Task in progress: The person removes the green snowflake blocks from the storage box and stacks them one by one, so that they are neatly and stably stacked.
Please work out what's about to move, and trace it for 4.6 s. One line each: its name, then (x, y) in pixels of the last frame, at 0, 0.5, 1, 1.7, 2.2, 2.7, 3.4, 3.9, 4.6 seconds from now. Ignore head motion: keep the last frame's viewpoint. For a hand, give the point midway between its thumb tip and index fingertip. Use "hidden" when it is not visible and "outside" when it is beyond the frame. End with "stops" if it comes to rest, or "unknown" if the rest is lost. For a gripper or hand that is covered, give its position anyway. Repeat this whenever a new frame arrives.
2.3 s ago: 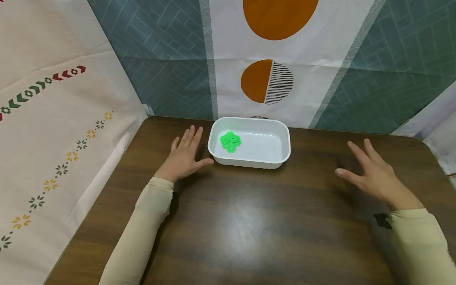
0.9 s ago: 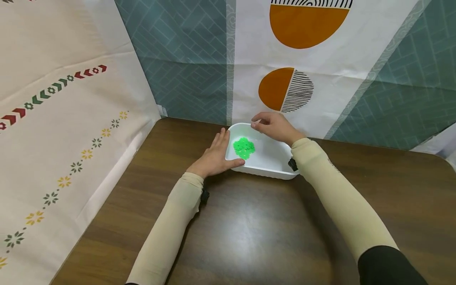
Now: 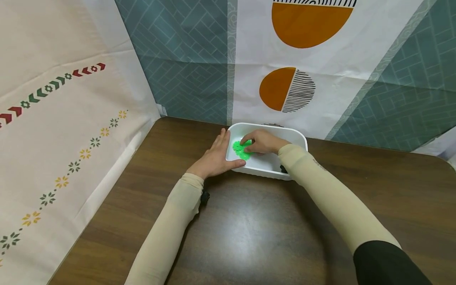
green snowflake block: hidden hidden hidden (237, 150) (237, 151) (247, 133) (273, 118) (294, 124) (326, 136)
right hand: (240, 148) (236, 149) (234, 153) (233, 156) (235, 153) (245, 135) (271, 116) (292, 120) (324, 134)

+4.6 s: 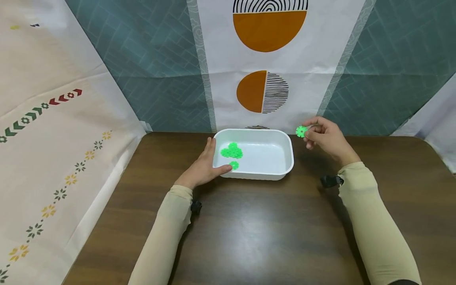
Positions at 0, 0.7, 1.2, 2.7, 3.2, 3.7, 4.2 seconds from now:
green snowflake block: (301, 131) (311, 149) stops
right hand: (302, 130) (312, 147) (312, 148) (312, 150) (309, 139) (270, 123) (234, 146)

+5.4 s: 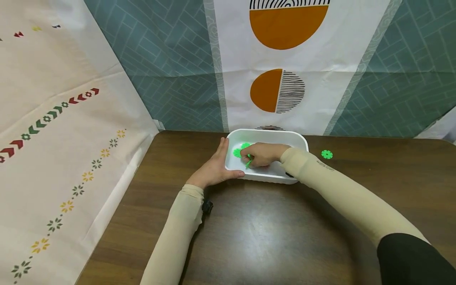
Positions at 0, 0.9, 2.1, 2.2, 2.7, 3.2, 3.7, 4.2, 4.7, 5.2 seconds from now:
green snowflake block: (249, 162) (260, 130) (302, 130) (308, 132) (325, 138) (329, 139) (331, 147) (330, 151) stops
right hand: (249, 165) (255, 130) (301, 128) (306, 131) (325, 136) (330, 138) (332, 143) (332, 147) stops

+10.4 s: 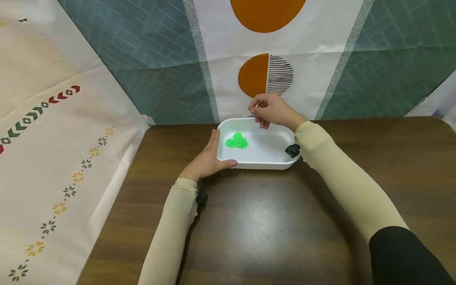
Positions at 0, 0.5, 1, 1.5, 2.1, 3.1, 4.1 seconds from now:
green snowflake block: hidden hidden (239, 140) (239, 138) (240, 128) (269, 107) (310, 116)
right hand: (249, 111) (233, 135) (237, 143) (237, 139) (240, 130) (266, 107) (307, 115)

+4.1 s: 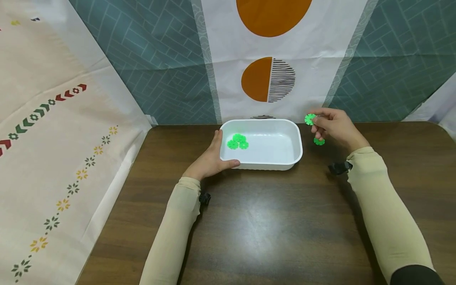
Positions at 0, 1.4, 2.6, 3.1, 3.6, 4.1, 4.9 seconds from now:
green snowflake block: (311, 119) (321, 139) stops
right hand: (308, 117) (322, 136) (320, 137) (320, 137) (318, 139) stops

